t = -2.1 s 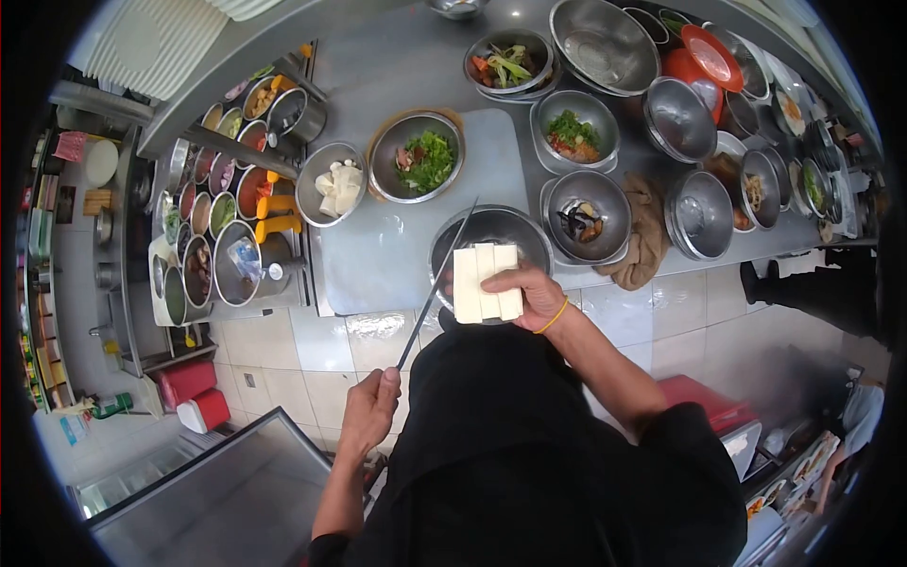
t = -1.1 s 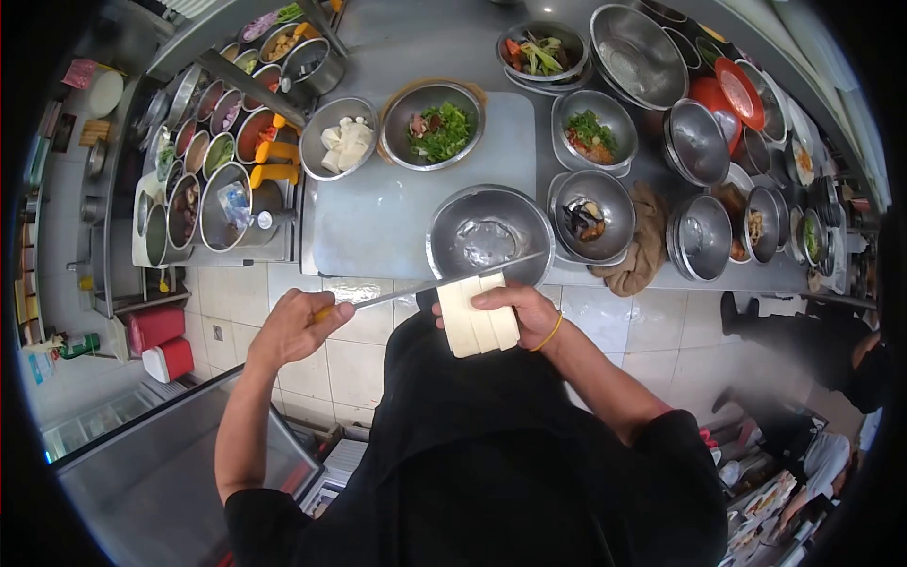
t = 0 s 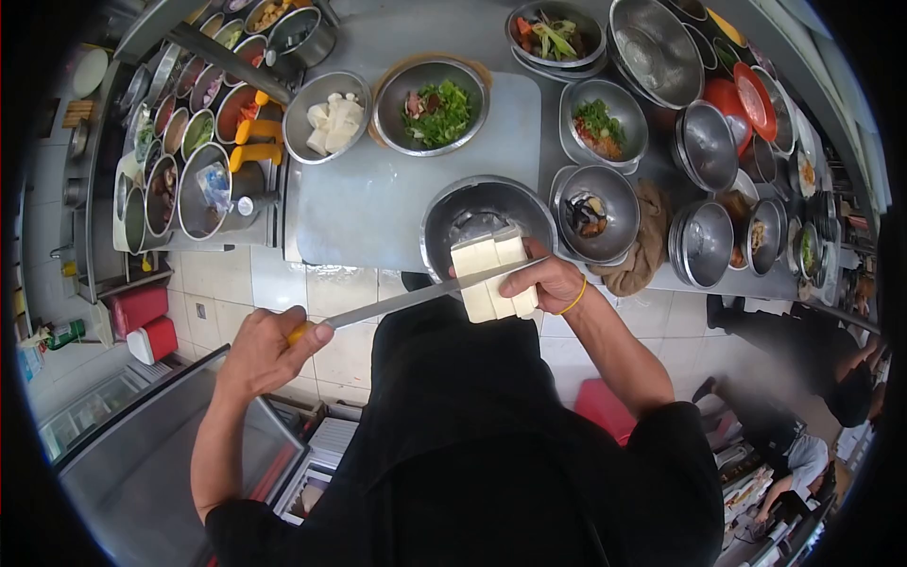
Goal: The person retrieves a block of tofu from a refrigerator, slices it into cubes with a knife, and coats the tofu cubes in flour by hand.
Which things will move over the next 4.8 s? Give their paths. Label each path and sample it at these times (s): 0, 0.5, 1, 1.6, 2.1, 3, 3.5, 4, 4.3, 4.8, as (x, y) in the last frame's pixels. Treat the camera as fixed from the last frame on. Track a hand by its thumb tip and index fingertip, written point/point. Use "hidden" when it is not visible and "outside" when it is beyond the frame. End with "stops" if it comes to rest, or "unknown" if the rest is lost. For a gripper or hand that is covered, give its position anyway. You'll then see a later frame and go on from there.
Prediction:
long knife with yellow handle: (411, 299) (410, 284) (417, 270) (421, 284) (420, 280) (382, 259) (255, 277) (215, 293) (208, 262) hidden
white tofu: (495, 276) (494, 266) (502, 269) (504, 262) (500, 261) (487, 231) (484, 236) (484, 236) (484, 236) (512, 222)
stainless steel mixing bowl: (489, 237) (489, 237) (489, 237) (489, 237) (489, 237) (489, 237) (489, 237) (489, 237) (489, 237) (515, 230)
glass refrigerator door: (163, 468) (163, 468) (163, 468) (163, 468) (163, 468) (163, 468) (163, 468) (163, 468) (163, 468) (198, 407)
left hand: (327, 325)/(295, 340) (334, 310)/(306, 319) (351, 295)/(318, 306) (337, 305)/(301, 318) (339, 299)/(302, 312) (341, 274)/(305, 283) (216, 326)/(208, 372) (202, 295)/(198, 337) (143, 264)/(147, 264) (144, 376)/(134, 373)
right hand: (513, 291)/(469, 253) (511, 279)/(474, 241) (523, 266)/(479, 235) (520, 243)/(479, 229) (517, 241)/(477, 226) (501, 227)/(474, 185) (544, 208)/(543, 203) (491, 236)/(495, 227) (540, 258)/(554, 242) (528, 272)/(532, 274)

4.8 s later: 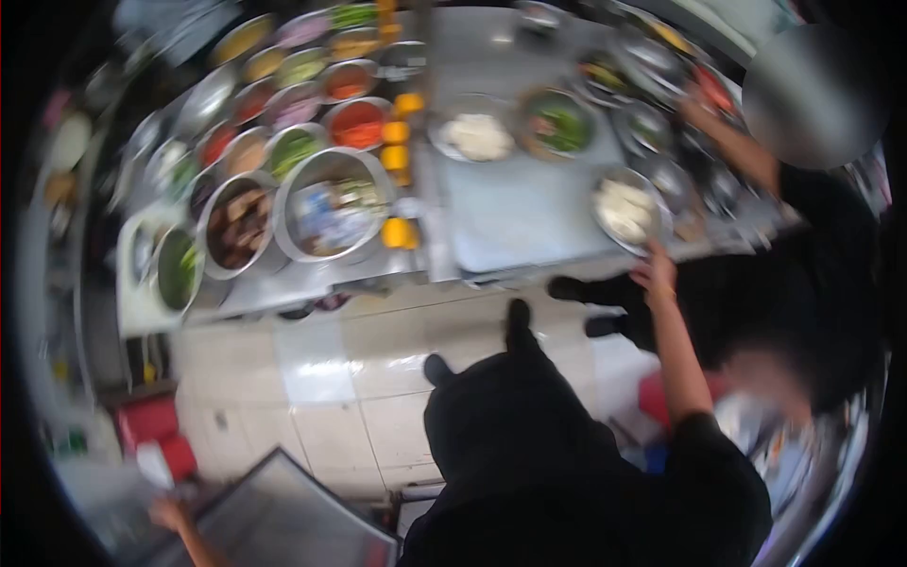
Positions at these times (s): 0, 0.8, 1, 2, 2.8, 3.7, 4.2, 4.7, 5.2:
white tofu: (624, 208) (606, 255) (590, 292) (531, 282) (561, 339) (657, 443) (680, 468) (713, 443) (729, 407)
stainless steel mixing bowl: (631, 211) (613, 258) (598, 297) (540, 289) (561, 347) (658, 449) (680, 475) (715, 445) (732, 410)
glass refrigerator door: (276, 522) (298, 486) (308, 490) outside outside outside outside hidden hidden
left hand: (186, 494)/(169, 491) (249, 479)/(238, 484) (285, 466)/(267, 467) (501, 316)/(498, 302) (530, 331)/(549, 318) (667, 440)/(672, 432) (698, 467)/(699, 462) (725, 440)/(719, 441) (744, 411)/(738, 408)
right hand: (650, 236)/(642, 245) (629, 289)/(618, 295) (620, 331)/(611, 336) (584, 314)/(571, 320) (621, 372)/(631, 349) (640, 514)/(636, 516) (678, 498)/(677, 491) (709, 480)/(705, 471) (697, 464)/(711, 462)

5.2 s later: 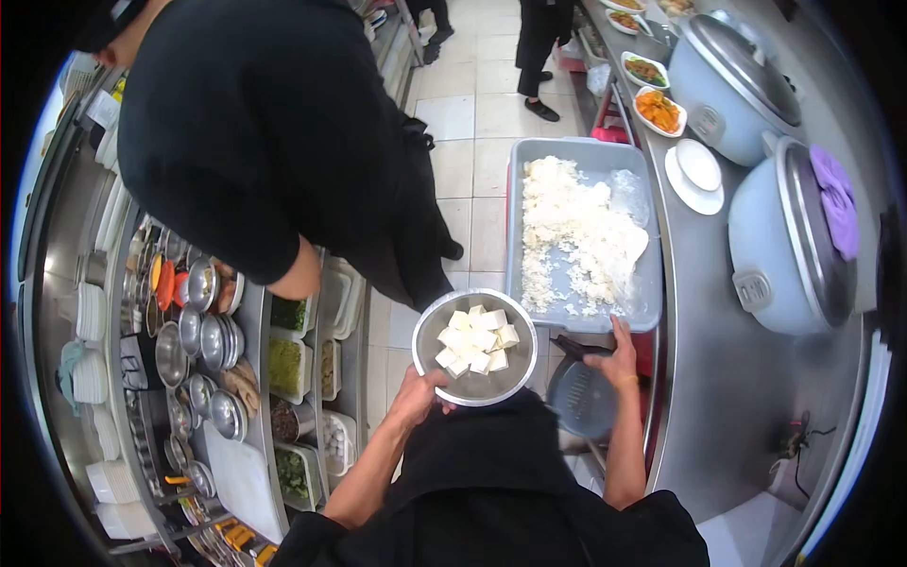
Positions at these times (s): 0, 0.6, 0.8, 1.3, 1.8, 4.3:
white tofu: (476, 340) (452, 213) (462, 166) (466, 113) (427, 118) (312, 30)
stainless steel mixing bowl: (475, 347) (454, 216) (463, 167) (470, 117) (429, 120) (314, 29)
gray plastic tub of rice: (582, 234) (580, 229) (579, 224) (582, 205) (583, 160) hidden
left hand: (445, 377)/(452, 366) (423, 242)/(434, 239) (432, 194)/(444, 194) (439, 136)/(447, 139) (418, 136)/(424, 136) (322, 26)/(324, 29)
right hand: (590, 359)/(614, 315) (506, 293)/(519, 280) (510, 272)/(522, 262) (529, 173)/(534, 166) (521, 165)/(524, 164) unknown

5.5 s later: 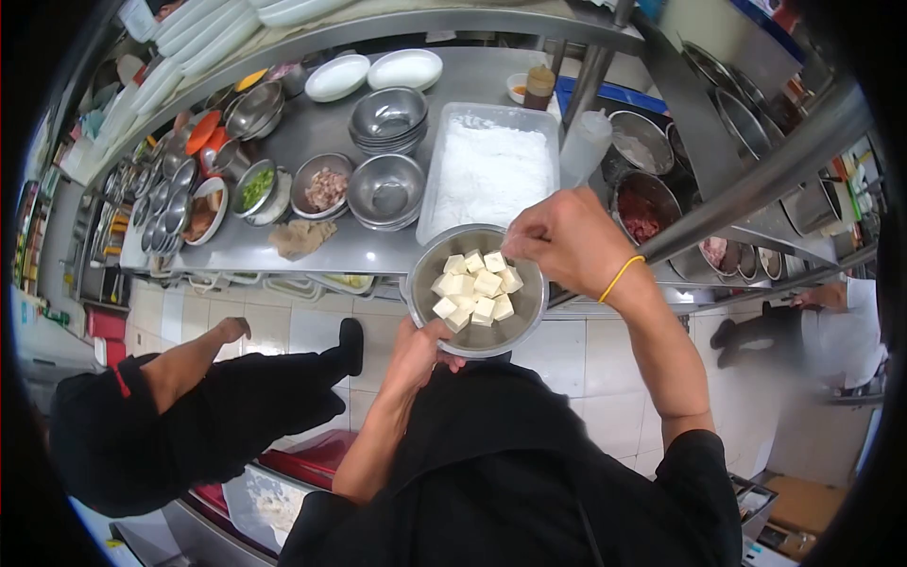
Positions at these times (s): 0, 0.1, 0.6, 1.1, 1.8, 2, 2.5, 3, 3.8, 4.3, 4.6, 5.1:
white tofu: (476, 289) (471, 288) (459, 272) (464, 276) (471, 285) (469, 279) (452, 282) (434, 277) (496, 183) (484, 176) (484, 176) (475, 199)
stainless steel mixing bowl: (476, 291) (473, 290) (458, 274) (468, 283) (470, 294) (464, 288) (450, 284) (433, 281) (495, 157) (464, 112) (401, 138) (365, 181)
left hand: (447, 325)/(456, 315) (444, 323)/(451, 313) (435, 311)/(443, 301) (443, 314)/(449, 307) (444, 324)/(450, 319) (441, 322)/(446, 317) (425, 319)/(432, 312) (408, 309)/(417, 304) (457, 169)/(468, 123) (429, 141)/(431, 89) (374, 164)/(361, 137) (344, 208)/(345, 201)
right hand: (519, 235)/(522, 228) (488, 244)/(492, 234) (482, 212)/(477, 206) (472, 216)/(461, 211) (478, 234)/(463, 228) (477, 237)/(467, 234) (473, 249)/(459, 246) (435, 249)/(417, 235) (538, 155)/(510, 159) (510, 142)/(521, 142) (487, 142)/(499, 147) (454, 195)/(453, 162)

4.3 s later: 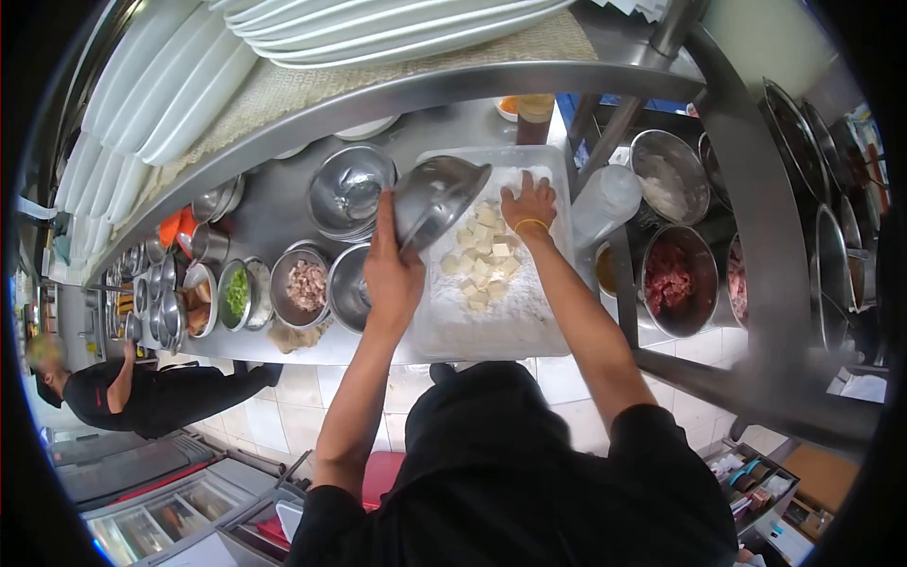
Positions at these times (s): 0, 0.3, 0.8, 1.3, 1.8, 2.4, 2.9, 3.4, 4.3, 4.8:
white tofu: (482, 257) (482, 257) (472, 287) (464, 274) (465, 285) (460, 299) (460, 299) (460, 299) (460, 299) (465, 309)
stainless steel mixing bowl: (437, 203) (365, 249) (339, 308) (340, 337) (350, 340) stops
left hand: (401, 248)/(384, 187) (342, 295)/(318, 260) (325, 348)/(324, 334) (323, 372)/(324, 360) (333, 377)/(336, 365) (337, 378)/(340, 367) (340, 377)/(348, 372) (338, 375)/(344, 367) (348, 376)/(355, 368) (342, 380)/(349, 374)
right hand: (508, 187)/(521, 181) (478, 197)/(495, 194) (449, 271)/(442, 227) (482, 299)/(496, 221) (461, 263)/(454, 201) (453, 238)/(458, 209) (487, 270)/(469, 220) (468, 247)/(454, 212) (463, 273)/(453, 214) (477, 288)/(471, 229)

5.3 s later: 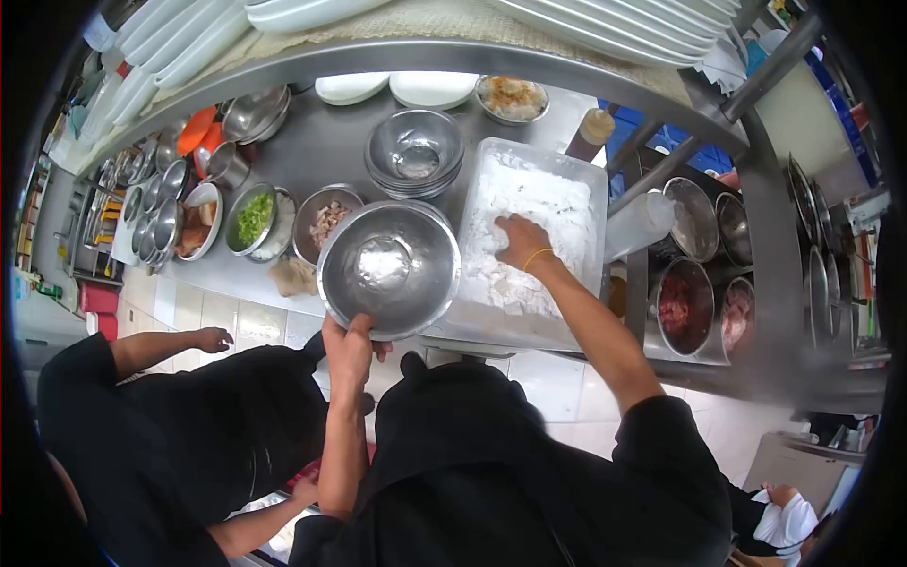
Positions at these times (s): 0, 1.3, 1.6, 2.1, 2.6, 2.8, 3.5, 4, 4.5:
white tofu: (510, 276) (441, 234) (440, 236) (487, 228) (436, 239) (436, 243) (495, 229) (449, 216) (449, 215)
stainless steel mixing bowl: (388, 271) (432, 227) (436, 228) (479, 222) (435, 232) (436, 238) (480, 221) (429, 213) (436, 216)
left hand: (369, 313)/(372, 302) (404, 255)/(406, 242) (408, 256)/(407, 237) (445, 247)/(446, 233) (406, 263)/(407, 248) (408, 267)/(410, 259) (449, 245)/(448, 232) (400, 246)/(404, 238) (406, 246)/(409, 235)
right hand: (499, 255)/(497, 218) (515, 281)/(521, 240) (535, 256)/(553, 227) (557, 209)/(562, 186) (504, 287)/(486, 246) (508, 286)/(495, 247) (548, 244)/(557, 209) (514, 320)/(508, 281) (520, 319)/(512, 290)

